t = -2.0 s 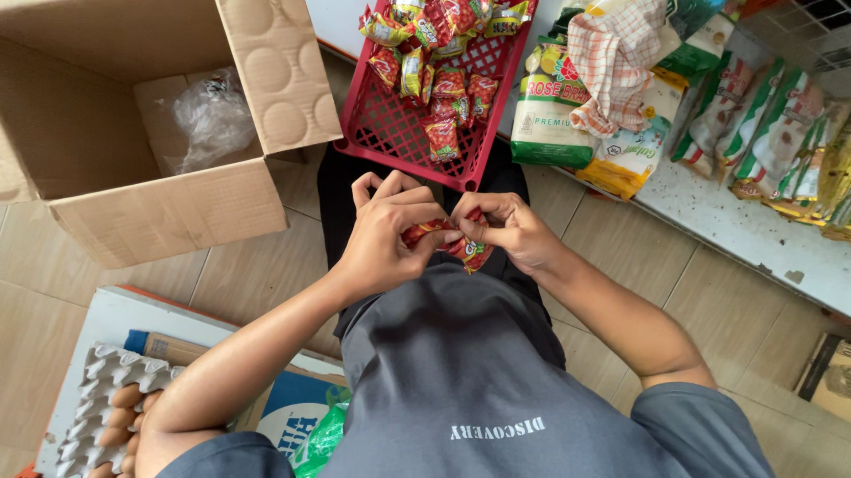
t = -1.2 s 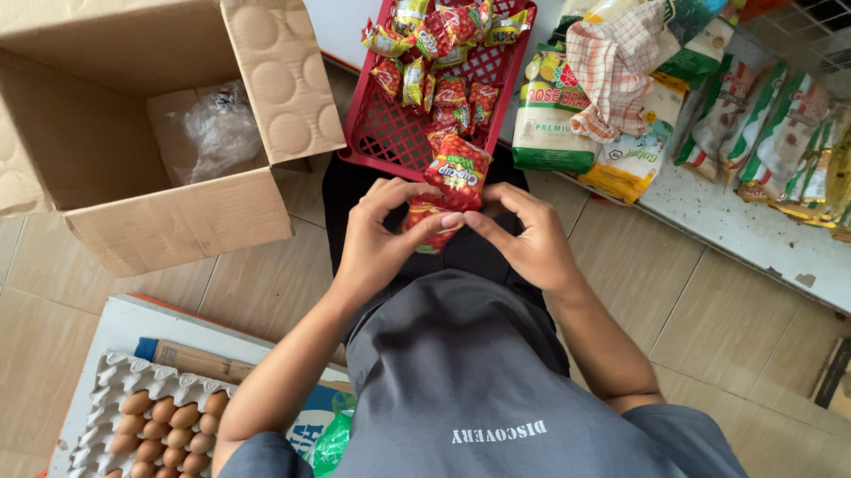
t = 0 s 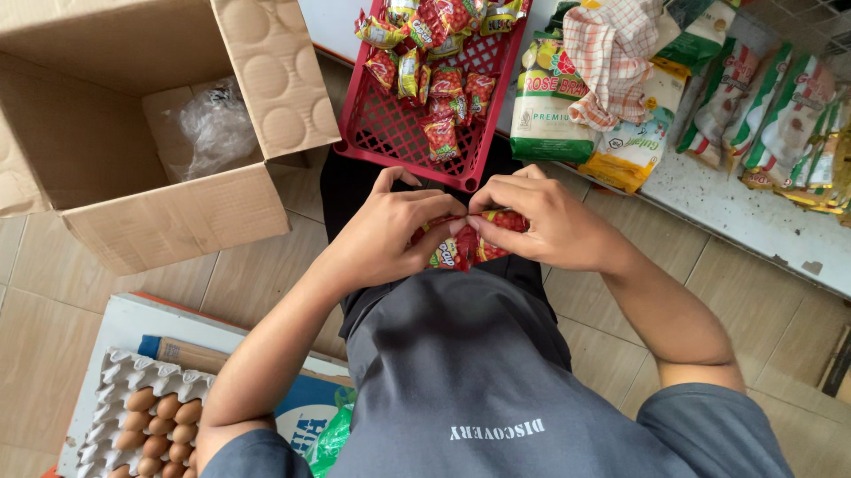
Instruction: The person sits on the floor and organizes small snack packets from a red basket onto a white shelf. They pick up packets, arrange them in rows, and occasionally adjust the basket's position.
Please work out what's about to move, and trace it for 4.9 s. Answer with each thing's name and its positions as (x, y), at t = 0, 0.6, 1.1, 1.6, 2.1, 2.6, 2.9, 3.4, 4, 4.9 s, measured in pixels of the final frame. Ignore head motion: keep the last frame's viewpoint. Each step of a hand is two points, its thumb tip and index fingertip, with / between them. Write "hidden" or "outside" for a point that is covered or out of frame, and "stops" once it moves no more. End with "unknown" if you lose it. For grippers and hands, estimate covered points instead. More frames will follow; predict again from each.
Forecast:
red snack packet: (444, 247) (453, 245) (451, 247) (450, 248) (454, 240) (456, 234) (458, 230) (461, 224) (450, 242) (448, 239)
red snack packet: (495, 234) (484, 250) (491, 252) (503, 244) (491, 256) (489, 255) (486, 264) (513, 243) (504, 242) (504, 244)
left hand: (455, 230)/(457, 220) (449, 233)/(455, 224) (457, 227)/(463, 211) (464, 237)/(460, 218) (458, 231)/(457, 224) (451, 233)/(449, 231) (460, 231)/(464, 220) (466, 215)/(470, 206) (470, 230)/(460, 217) (457, 244)/(460, 220)
right hand: (474, 230)/(478, 218) (471, 242)/(482, 230) (466, 211)/(472, 223) (486, 220)/(480, 219) (478, 232)/(482, 223) (470, 236)/(480, 221) (479, 227)/(488, 224) (490, 231)/(485, 209) (482, 224)/(483, 220) (473, 255)/(477, 233)

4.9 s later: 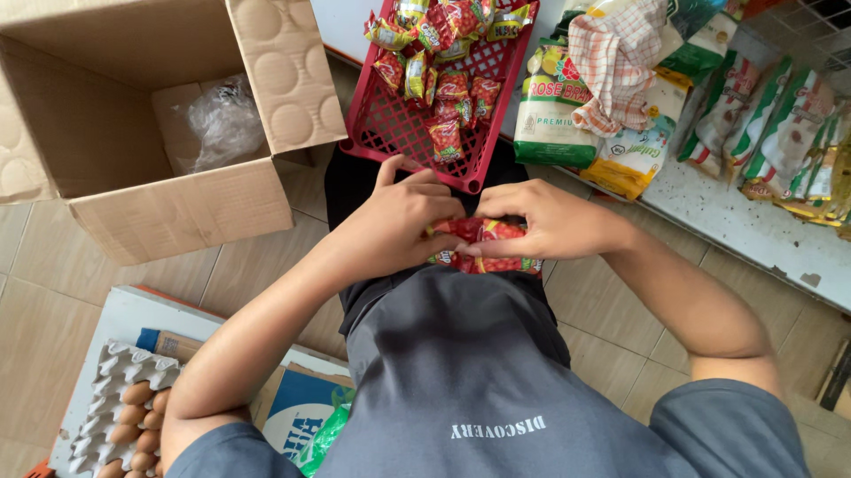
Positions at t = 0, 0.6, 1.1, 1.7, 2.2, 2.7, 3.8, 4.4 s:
red snack packet: (449, 242) (441, 235) (445, 241) (375, 152) (445, 146) stops
red snack packet: (505, 247) (498, 253) (492, 244) (557, 150) (471, 146) stops
short red snack packet strip: (418, 76) (418, 76) (418, 76) (418, 76) (418, 76) (411, 66) (461, 140) (452, 214)
left hand: (458, 247)/(462, 222) (456, 243)/(459, 231) (444, 250)/(454, 244) (377, 143)/(373, 131) (425, 133)/(415, 112) (422, 111)/(419, 80) (433, 193)/(426, 152) (458, 207)/(459, 193)
right hand: (474, 257)/(478, 236) (479, 239)/(471, 240) (471, 251)/(470, 242) (561, 122)/(559, 114) (526, 126)/(522, 117) (483, 144)/(470, 141) (478, 183)/(472, 168) (471, 229)/(471, 205)

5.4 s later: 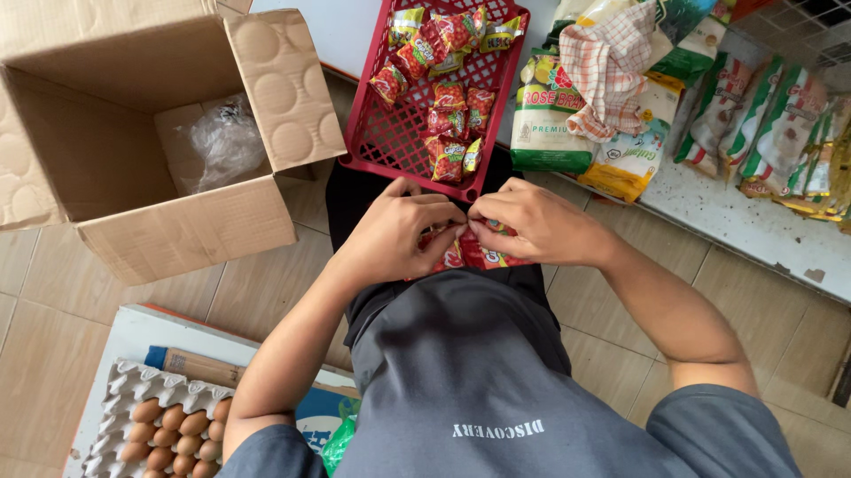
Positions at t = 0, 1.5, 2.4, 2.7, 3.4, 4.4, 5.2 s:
short red snack packet strip: (447, 248) (422, 243) (414, 251) (415, 250) (410, 252) (415, 256) (337, 195)
red snack packet: (495, 244) (481, 257) (480, 263) (481, 267) (481, 262) (485, 256) (480, 136)
left hand: (457, 236)/(458, 228) (447, 237)/(444, 230) (445, 256)/(430, 247) (445, 265)/(433, 242) (444, 271)/(436, 259) (444, 279)/(439, 267) (342, 165)/(347, 160)
right hand: (475, 239)/(474, 227) (467, 225)/(464, 232) (462, 243)/(461, 249) (459, 240)/(460, 249) (459, 264)/(457, 263) (461, 274)/(458, 267) (495, 108)/(500, 85)

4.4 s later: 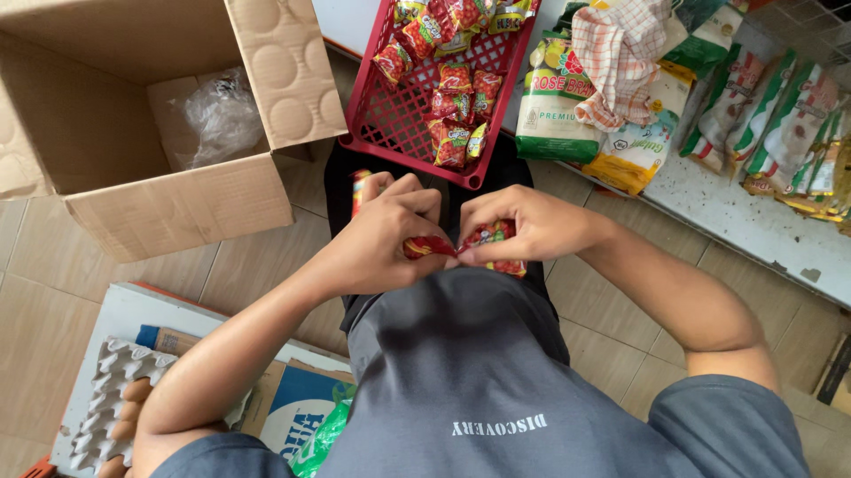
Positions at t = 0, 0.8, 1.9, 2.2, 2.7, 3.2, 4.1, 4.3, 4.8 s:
short red snack packet strip: (425, 247) (345, 180) (451, 216) (450, 221) (445, 222) (446, 235) (431, 261) (442, 255) (441, 264)
red snack packet: (493, 248) (489, 123) (423, 83) stops
left hand: (449, 271)/(444, 258) (347, 149)/(352, 143) (455, 213)/(468, 157) (449, 211)/(449, 196) (441, 210)/(448, 198) (449, 226)/(444, 205) (449, 265)/(441, 238) (452, 264)/(451, 245) (460, 269)/(452, 256)
right hand: (467, 265)/(463, 258) (505, 94)/(511, 70) (471, 205)/(468, 194) (467, 210)/(470, 196) (465, 214)/(471, 203) (462, 210)/(461, 216) (463, 241)/(464, 243) (463, 261)/(468, 252) (472, 248)/(476, 258)

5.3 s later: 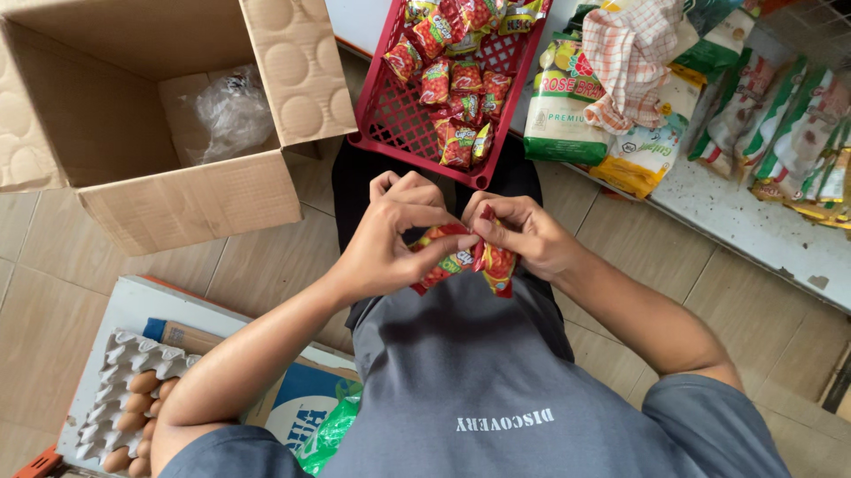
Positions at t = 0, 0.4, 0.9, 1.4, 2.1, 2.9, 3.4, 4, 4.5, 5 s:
short red snack packet strip: (443, 256) (431, 195) (465, 209) (464, 223) (467, 223) (461, 249) (454, 247) (443, 249) (449, 252) (436, 245)
red snack packet: hidden hidden hidden (501, 214) (499, 230) (497, 247) (504, 259) (502, 260) (505, 254) (493, 249)
left hand: (467, 252)/(456, 238) (440, 190)/(432, 177) (402, 180)/(402, 147) (462, 212)/(464, 195) (457, 218)/(461, 210) (460, 244)/(459, 229) (469, 242)/(460, 225) (450, 260)/(452, 254) (453, 273)/(454, 253) (451, 246)/(455, 236)
right hand: (475, 226)/(476, 242) (519, 159)/(513, 165) (492, 207)/(490, 197) (478, 216)/(480, 201) (475, 224)/(484, 212) (477, 245)/(481, 235) (479, 227)/(487, 236) (478, 253)/(475, 244) (475, 265)/(476, 249) (470, 242)/(470, 239)

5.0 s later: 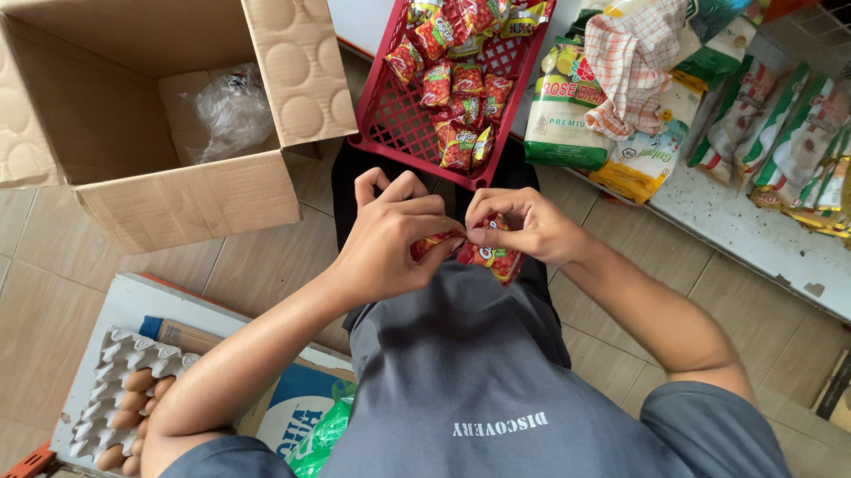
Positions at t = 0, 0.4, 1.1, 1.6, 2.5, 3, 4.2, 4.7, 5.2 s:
short red snack packet strip: (436, 246) (430, 244) (439, 237) (441, 245) (378, 145) (423, 61) stops
red snack packet: (493, 251) (492, 250) (501, 234) (488, 264) (521, 145) (463, 106) (415, 96) stops
long red snack packet strip: (439, 32) (439, 32) (439, 32) (439, 32) (439, 32) (439, 32) (561, 10) (446, 151) (434, 171)
left hand: (452, 247)/(456, 237) (452, 237)/(456, 226) (460, 247)/(458, 236) (467, 247)/(459, 230) (373, 127)/(370, 118) (395, 121)/(398, 108) (422, 146)/(426, 125) (467, 192)/(423, 96) (382, 260)/(351, 99)
right hand: (471, 244)/(471, 240) (475, 233)/(476, 237) (493, 238)/(489, 232) (484, 228)/(482, 242) (551, 117)/(549, 106) (491, 75)/(492, 70) (557, 8)/outside (541, 128)/(507, 46) (492, 218)/(487, 161)

